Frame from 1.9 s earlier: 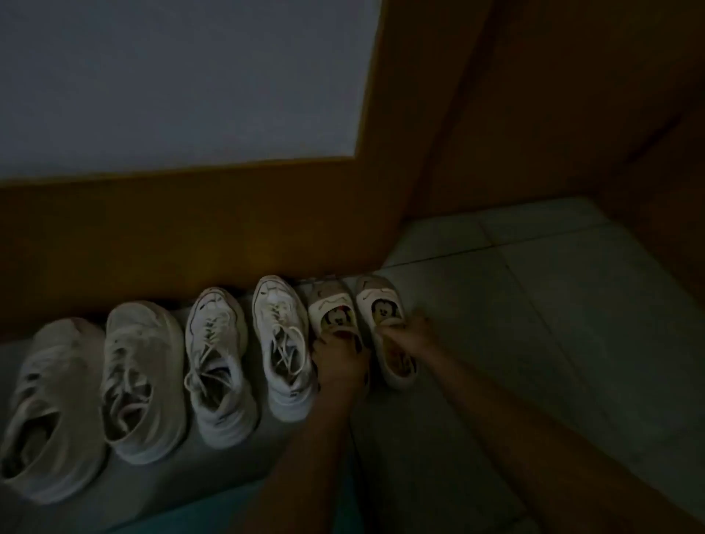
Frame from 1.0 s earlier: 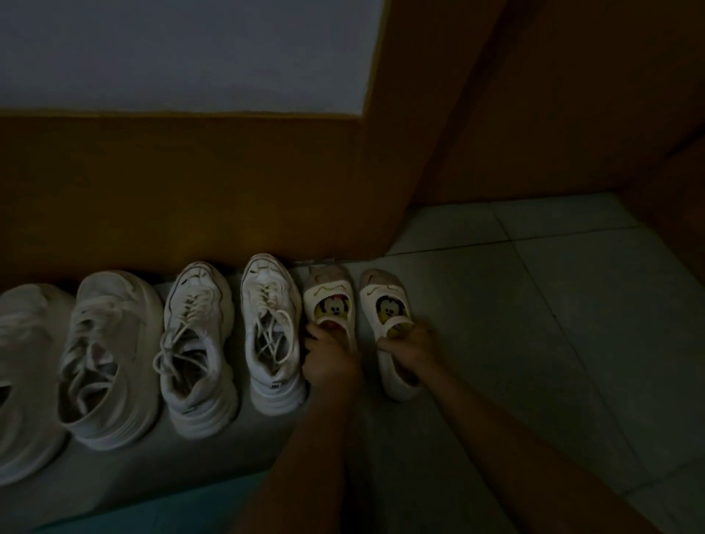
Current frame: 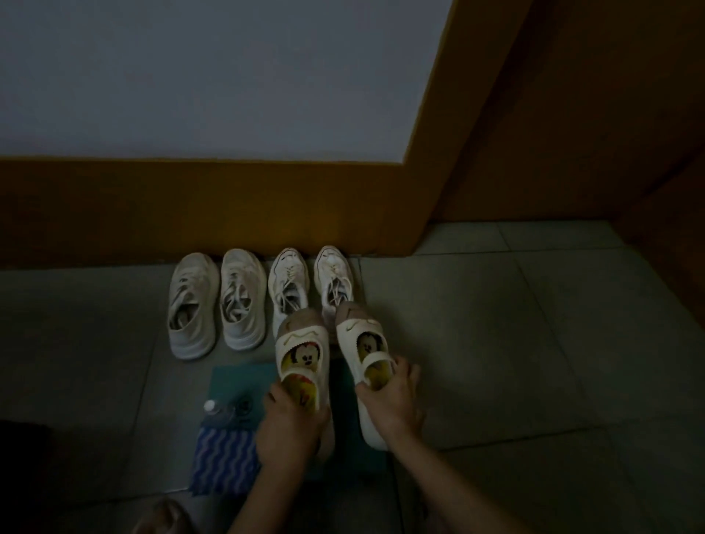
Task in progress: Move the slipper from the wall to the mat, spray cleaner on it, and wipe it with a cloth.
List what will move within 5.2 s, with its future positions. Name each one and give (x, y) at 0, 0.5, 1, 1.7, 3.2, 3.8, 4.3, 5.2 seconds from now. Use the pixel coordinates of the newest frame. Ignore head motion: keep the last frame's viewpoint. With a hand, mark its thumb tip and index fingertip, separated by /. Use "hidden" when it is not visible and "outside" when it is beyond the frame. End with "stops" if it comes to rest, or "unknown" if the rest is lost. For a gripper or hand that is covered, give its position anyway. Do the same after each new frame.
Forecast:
cream strap slipper with cartoon insole: (304, 380) (285, 426) (284, 432) stops
cream strap slipper with cartoon insole: (369, 372) (343, 415) (336, 423) stops
small clear spray bottle: (220, 413) (220, 413) (220, 413) (231, 405) (342, 337) (364, 341) (291, 348) (291, 352)
blue and white wavy cloth: (226, 461) (226, 461) (226, 461) (235, 457) (225, 401) (220, 403) (212, 405) (214, 410)
left hand: (329, 401)/(281, 383) (306, 447)/(261, 427) (269, 432)/(244, 433) (222, 449)/(208, 432) (213, 394)/(212, 394) (208, 394)/(205, 395) (201, 396)/(198, 398) (204, 398)/(202, 404)
right hand: (355, 382)/(390, 358) (323, 433)/(364, 407) (315, 405)/(359, 370) (211, 414)/(212, 394) (319, 333)/(337, 352) (342, 337)/(355, 352) (265, 346)/(288, 362) (267, 349)/(285, 364)

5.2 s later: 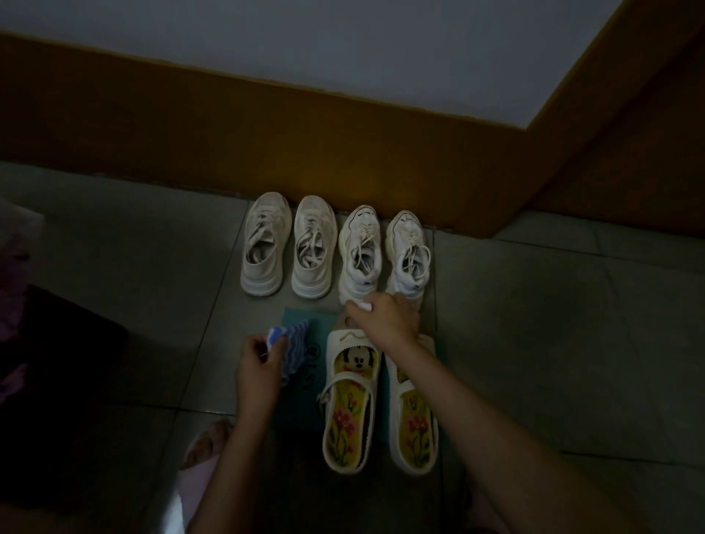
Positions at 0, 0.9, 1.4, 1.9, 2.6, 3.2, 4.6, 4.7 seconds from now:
small clear spray bottle: (370, 309) (370, 310) (390, 317) (348, 294) (298, 336) stops
blue and white wavy cloth: (289, 349) (286, 350) (283, 349) (270, 346) (243, 327) (402, 309) (420, 307) (406, 308)
left hand: (281, 336)/(277, 341) (279, 335)/(275, 338) (273, 332)/(271, 335) (259, 329)/(262, 335) (227, 311)/(222, 307) (394, 284)/(399, 292) (434, 388)/(399, 350) (434, 388)/(388, 352)
right hand: (348, 301)/(363, 320) (347, 301)/(364, 324) (373, 305)/(388, 328) (322, 296)/(332, 299) (288, 340)/(289, 317) (401, 297)/(406, 280) (418, 304)/(423, 301) (403, 307)/(405, 304)

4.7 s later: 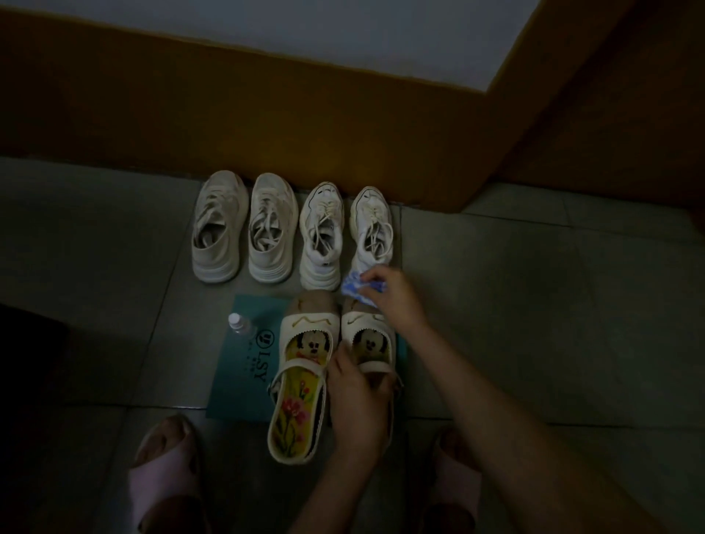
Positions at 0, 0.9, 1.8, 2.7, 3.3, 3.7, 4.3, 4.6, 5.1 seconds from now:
cream strap slipper with cartoon insole: (369, 370) (369, 370) (369, 368) (369, 369) (369, 370) (372, 372) (368, 376) (369, 372) (383, 371)
blue and white wavy cloth: (362, 288) (418, 322) (360, 289) (385, 322) (394, 320) (428, 348) (318, 333) (321, 322) (377, 296)
left hand: (389, 370)/(342, 335) (390, 377)/(341, 335) (390, 374)/(340, 334) (389, 377)/(342, 335) (389, 378)/(341, 336) (389, 373)/(347, 333) (311, 318)/(310, 322) (317, 308)/(313, 300) (372, 302)/(374, 296)
right hand: (360, 288)/(362, 285) (415, 323)/(415, 304) (367, 286)/(357, 276) (388, 325)/(382, 313) (397, 322)/(394, 308) (424, 349)/(425, 334) (340, 365)/(385, 328) (349, 368)/(388, 325) (364, 371)/(388, 331)

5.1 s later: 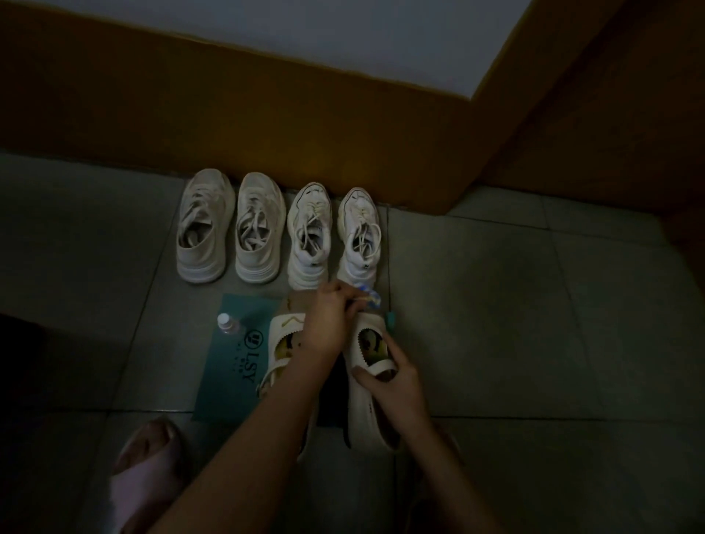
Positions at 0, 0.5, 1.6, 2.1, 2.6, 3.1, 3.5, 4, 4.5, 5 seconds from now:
cream strap slipper with cartoon insole: (372, 370) (374, 373) (380, 375) (380, 376) (380, 374) (378, 376) (372, 376) (364, 375) (370, 386) (367, 373)
blue and white wavy cloth: (366, 296) (357, 352) (368, 344) (361, 312) (371, 388) (375, 440) (377, 483) (338, 400) (375, 335) (397, 314)
left hand: (361, 302)/(363, 296) (352, 345)/(363, 345) (359, 327)/(365, 323) (357, 319)/(359, 312) (361, 388)/(366, 376) (374, 450)/(383, 434) (369, 479)/(381, 466) (330, 386)/(331, 376) (355, 317)/(372, 328) (389, 402)/(352, 349)
right hand: (353, 370)/(377, 331) (362, 375)/(382, 334) (363, 375)/(382, 339) (366, 377)/(380, 343) (372, 379)/(386, 344) (365, 374)/(383, 345) (358, 374)/(380, 343) (343, 370)/(380, 341) (385, 330)/(387, 304) (397, 312)/(399, 305)

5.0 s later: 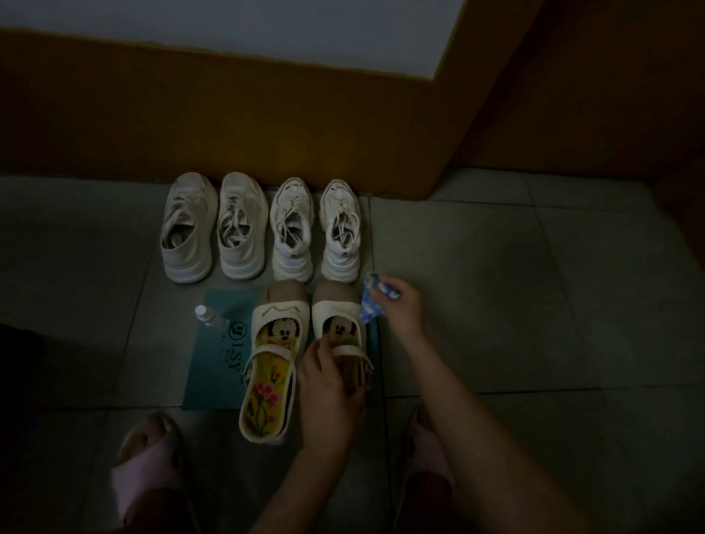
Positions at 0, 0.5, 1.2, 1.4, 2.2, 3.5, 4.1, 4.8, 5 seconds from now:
cream strap slipper with cartoon insole: (274, 361) (274, 361) (274, 361) (274, 361) (274, 361) (263, 366) stops
blue and white wavy cloth: (376, 297) (373, 338) (378, 363) (394, 361) (366, 465) (296, 293) (251, 333) (270, 324) (273, 315)
left hand: (366, 380)/(328, 332) (347, 381)/(320, 339) (335, 385)/(321, 363) (334, 385)/(323, 364) (331, 385)/(326, 367) (263, 402)/(232, 357) (259, 401)/(228, 355) stops
right hand: (374, 295)/(377, 288) (368, 341)/(368, 334) (377, 364)/(376, 349) (393, 363)/(398, 341) (356, 457)/(356, 433) (293, 289)/(290, 274) (263, 335)/(252, 325) (279, 340)/(271, 337) (284, 318)/(268, 313)

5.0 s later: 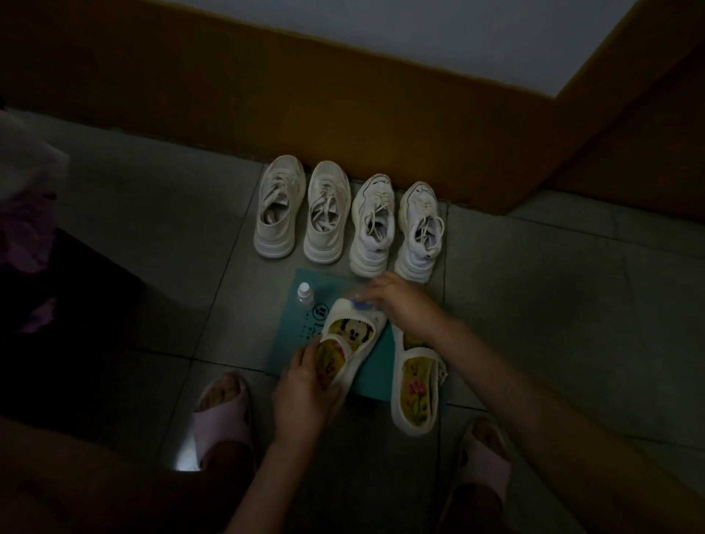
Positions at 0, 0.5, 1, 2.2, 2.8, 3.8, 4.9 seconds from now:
cream strap slipper with cartoon insole: (345, 349) (344, 350) (340, 351) (329, 348) (334, 347) (337, 349) (350, 357)
blue and white wavy cloth: (361, 303) (367, 315) (368, 295) (367, 309) (336, 412) (265, 342) (374, 283)
left hand: (341, 380)/(318, 330) (340, 381)/(318, 331) (335, 382)/(316, 332) (327, 383)/(310, 336) (325, 380)/(313, 337) (266, 316)/(263, 315) (376, 278)/(368, 274)
right hand: (372, 308)/(356, 301) (375, 329)/(364, 318) (374, 308)/(366, 288) (369, 319)/(367, 287) (333, 408)/(334, 379) (295, 353)/(366, 326) (340, 365)/(374, 328)

